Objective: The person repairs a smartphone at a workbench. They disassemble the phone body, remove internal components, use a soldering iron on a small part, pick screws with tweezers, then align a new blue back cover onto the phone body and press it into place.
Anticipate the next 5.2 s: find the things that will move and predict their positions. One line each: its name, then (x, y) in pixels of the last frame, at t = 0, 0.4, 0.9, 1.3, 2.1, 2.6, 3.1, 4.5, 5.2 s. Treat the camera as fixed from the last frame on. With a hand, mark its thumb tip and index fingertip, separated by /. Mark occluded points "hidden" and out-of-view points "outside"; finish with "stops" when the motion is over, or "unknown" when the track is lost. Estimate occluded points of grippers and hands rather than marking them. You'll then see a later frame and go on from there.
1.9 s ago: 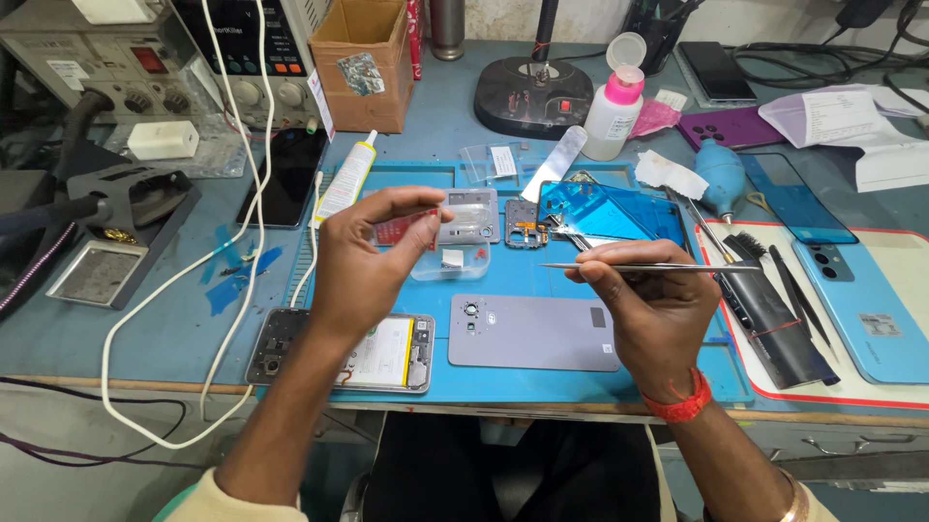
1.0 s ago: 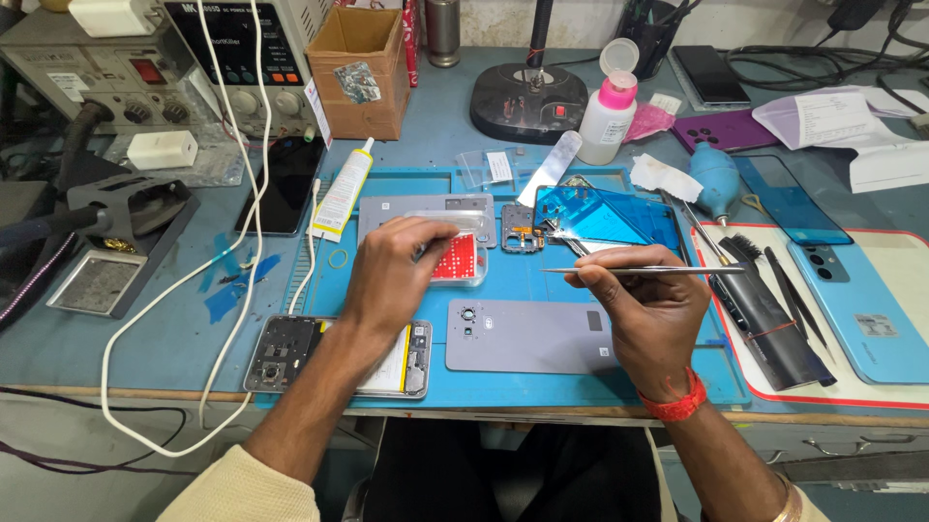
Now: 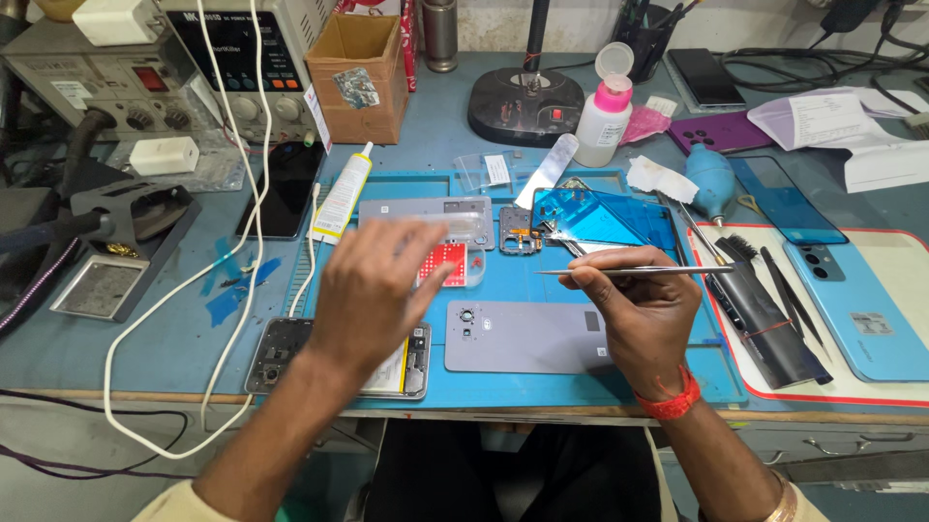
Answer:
silver metal tweezers: (637, 271) (641, 272) (640, 276) (626, 274) (652, 268) (663, 261) (607, 260) (606, 264) (608, 269)
opened phone with yellow-edged battery: (340, 358) (340, 358) (340, 358) (344, 359) (346, 317) (477, 344) (508, 362) stops
left hand: (446, 281)/(443, 224) (459, 285)/(455, 236) (396, 329)/(390, 239) (298, 428)/(309, 319) (321, 342)/(313, 247) (399, 266)/(467, 225) (450, 282)/(514, 254) stops
right hand: (580, 271)/(590, 263) (584, 273)/(594, 266) (581, 278)/(593, 272) (566, 277)/(578, 271) (594, 270)/(604, 263) (630, 262)/(622, 258) (569, 266)/(566, 266) (559, 270)/(562, 269) (558, 276)/(565, 267)

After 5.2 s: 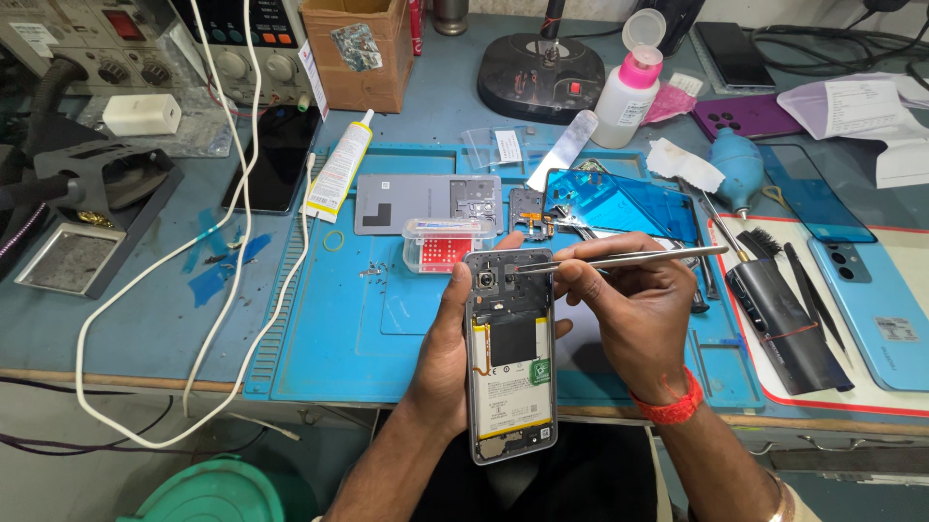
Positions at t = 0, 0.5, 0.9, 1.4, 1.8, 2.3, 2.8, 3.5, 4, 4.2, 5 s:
silver metal tweezers: (623, 260) (624, 263) (622, 263) (623, 242) (616, 239) (637, 238) (621, 246) (600, 254) stops
opened phone with yellow-edged battery: (511, 357) (511, 355) (513, 357) (507, 330) stops
left hand: (451, 267)/(522, 238) (452, 267)/(521, 239) (453, 265)/(519, 237) (500, 234)/(533, 219) (508, 242)/(536, 222) (499, 244)/(528, 220) (462, 215)/(523, 216) (434, 217)/(517, 209) stops
right hand: (569, 264)/(576, 255) (567, 271)/(578, 257) (566, 271)/(574, 255) (568, 250)/(575, 231) (557, 249)/(564, 231) (575, 244)/(585, 228) (563, 248)/(569, 237) (534, 256)/(549, 238) stops

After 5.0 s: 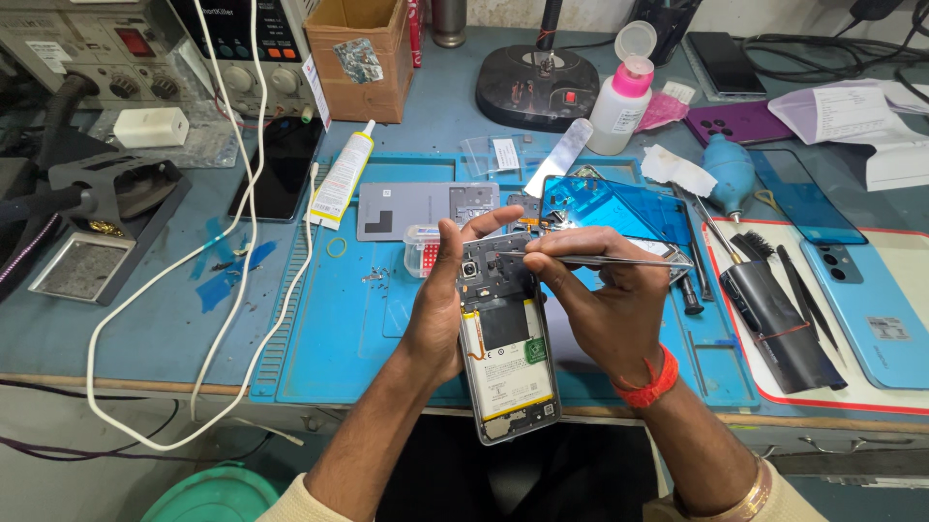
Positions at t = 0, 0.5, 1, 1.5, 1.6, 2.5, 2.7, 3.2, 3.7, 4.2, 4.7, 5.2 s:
silver metal tweezers: (598, 260) (598, 260) (611, 255) (808, 238) (832, 267) hidden hidden hidden hidden (804, 273) stops
opened phone with yellow-edged battery: (507, 338) (507, 340) (506, 340) (399, 328) (378, 326) (309, 339) (308, 342) (314, 351) stops
blue translucent film with black border: (615, 207) (615, 207) (615, 207) (615, 207) (615, 207) (615, 207) (615, 207) (613, 204) (654, 187) (613, 247) (576, 236) (591, 273)
left hand: (436, 225)/(519, 214) (437, 227)/(519, 217) (425, 226)/(516, 217) (252, 265)/(341, 220) (231, 284)/(300, 232) (208, 326)/(188, 293) (233, 330)/(211, 294) (290, 347)/(244, 310) (252, 345)/(188, 297) (665, 285)/(548, 204) (584, 255)/(528, 186) (593, 279)/(534, 177)
right hand: (531, 261)/(545, 245) (533, 262)/(547, 247) (544, 254)/(557, 242) (840, 255)/(835, 249) (859, 265)/(858, 266) (679, 240)/(690, 181) (642, 243)/(635, 167) (619, 225)/(617, 159) (669, 201)/(671, 180) (636, 273)/(655, 248) (597, 327)/(654, 262) (588, 305)/(578, 288)

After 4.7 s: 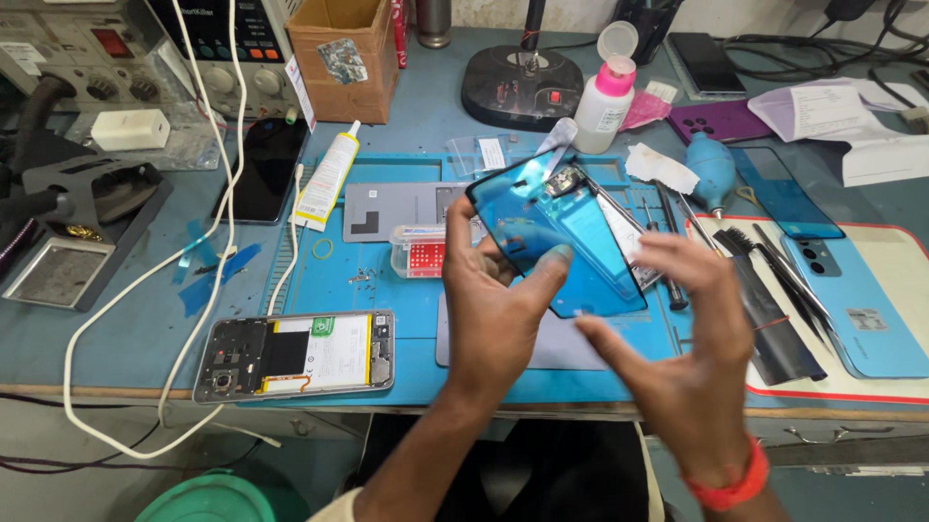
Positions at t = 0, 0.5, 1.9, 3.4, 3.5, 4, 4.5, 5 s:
blue translucent film with black border: (557, 232) (569, 267) (663, 293) (683, 380) (684, 377) (744, 352) (678, 339) (642, 339)
grey phone back cover: (540, 336) (540, 336) (524, 315) (501, 275) (500, 275) (489, 268) (521, 294) (521, 268)
left hand: (570, 253)/(514, 186) (579, 277)/(519, 176) (443, 365)/(459, 262) (416, 344)/(385, 257) (414, 344)/(385, 248) (419, 323)/(404, 191) (503, 312)/(511, 195) (528, 320)/(535, 211)
right hand: (584, 324)/(639, 258) (575, 302)/(566, 286) (663, 332)/(645, 314) (643, 384)/(645, 361) (649, 379)/(648, 360) (706, 371)/(707, 360) (660, 360)/(655, 336) (642, 360)/(631, 339)

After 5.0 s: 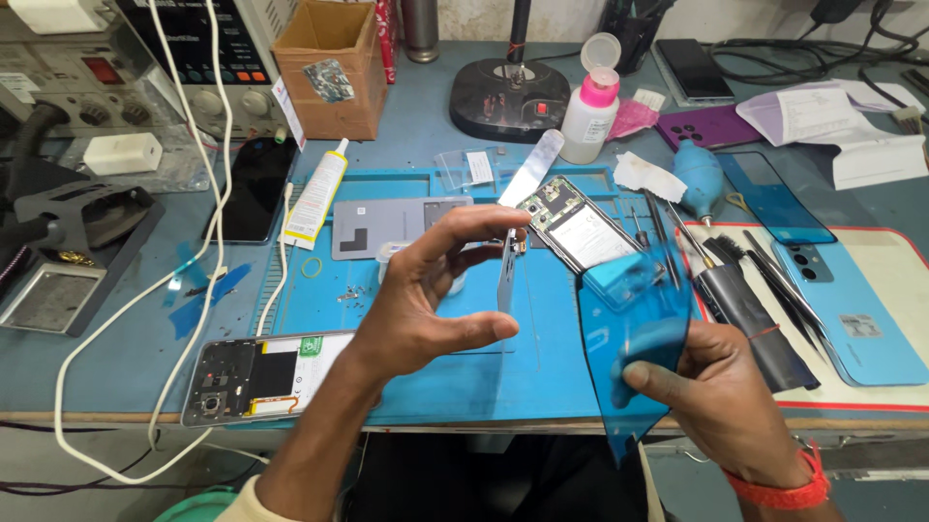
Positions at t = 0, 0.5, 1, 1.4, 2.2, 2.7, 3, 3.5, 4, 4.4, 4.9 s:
blue translucent film with black border: (636, 348) (546, 366) (511, 347) (513, 346) stops
grey phone back cover: (507, 283) (483, 306) (504, 316) (506, 321) stops
left hand: (515, 335)/(521, 224) (408, 260)/(493, 218) (423, 287)/(506, 211) (420, 302)/(511, 211) (426, 309)/(515, 209) (427, 313)/(516, 211) (430, 313)/(516, 211) (430, 314)/(516, 210) (431, 319)/(515, 210) stops
right hand: (636, 369)/(626, 347) (556, 396)/(547, 380) (520, 378)/(510, 365) (521, 373)/(511, 361) stops

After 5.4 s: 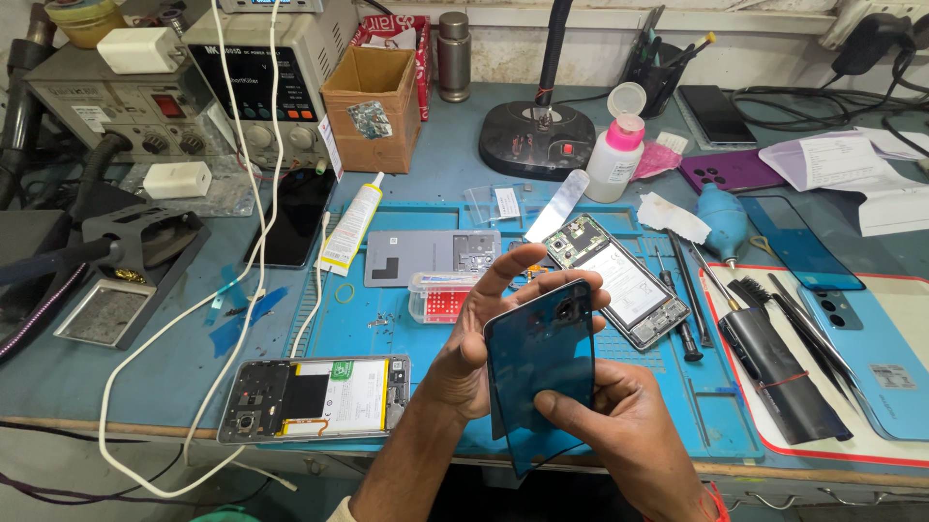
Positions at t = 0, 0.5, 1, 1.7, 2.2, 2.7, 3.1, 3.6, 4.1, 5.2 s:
blue translucent film with black border: (540, 374) (539, 373) (537, 374) (535, 374) (534, 375) (533, 376) (532, 376) (531, 372) (529, 366) (522, 362)
grey phone back cover: (536, 357) (535, 356) (534, 356) (532, 357) (531, 358) (530, 358) (530, 358) (529, 356) (525, 353) (518, 348)
right hand: (544, 400)/(536, 394) (544, 399)/(535, 393) (543, 397)/(535, 391) (539, 396)/(530, 391) (537, 394)/(528, 393) (537, 394)/(525, 393) (537, 396)/(526, 392) (539, 394)/(525, 389) (549, 394)/(535, 380) (564, 399)/(548, 383)

